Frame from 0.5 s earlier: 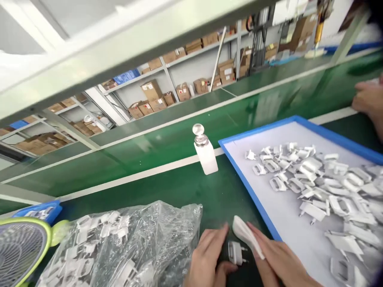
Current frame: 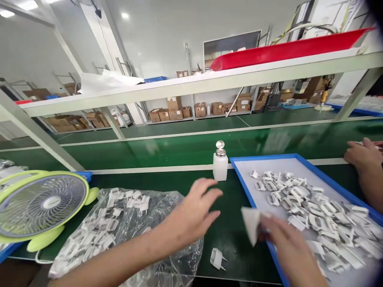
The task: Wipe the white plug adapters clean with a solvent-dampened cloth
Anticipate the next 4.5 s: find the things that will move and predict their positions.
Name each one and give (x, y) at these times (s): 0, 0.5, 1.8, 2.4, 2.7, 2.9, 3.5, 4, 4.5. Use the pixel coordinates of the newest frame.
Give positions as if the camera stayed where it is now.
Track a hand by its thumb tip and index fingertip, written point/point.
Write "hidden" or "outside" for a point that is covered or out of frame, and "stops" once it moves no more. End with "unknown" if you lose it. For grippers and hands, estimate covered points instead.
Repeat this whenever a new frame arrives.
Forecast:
white solvent bottle with metal cap: (220, 165) (220, 165) (236, 163) (234, 165) (229, 170) (226, 169) (222, 172) stops
white wiping cloth: (251, 223) hidden (250, 182) (248, 183) (249, 185) (246, 184) (264, 210) (239, 183) (253, 209)
white plug adapter: (217, 258) (217, 258) (217, 258) (217, 258) (217, 258) (217, 258) (217, 258) (217, 258) (225, 245)
left hand: (214, 219)/(221, 199) (220, 176)/(213, 166) (240, 165)/(238, 159) (238, 167)/(236, 161) (231, 172)/(231, 165) (229, 173)/(228, 166) (221, 190)/(219, 165) (221, 253)/(224, 228) (218, 252)/(229, 229)

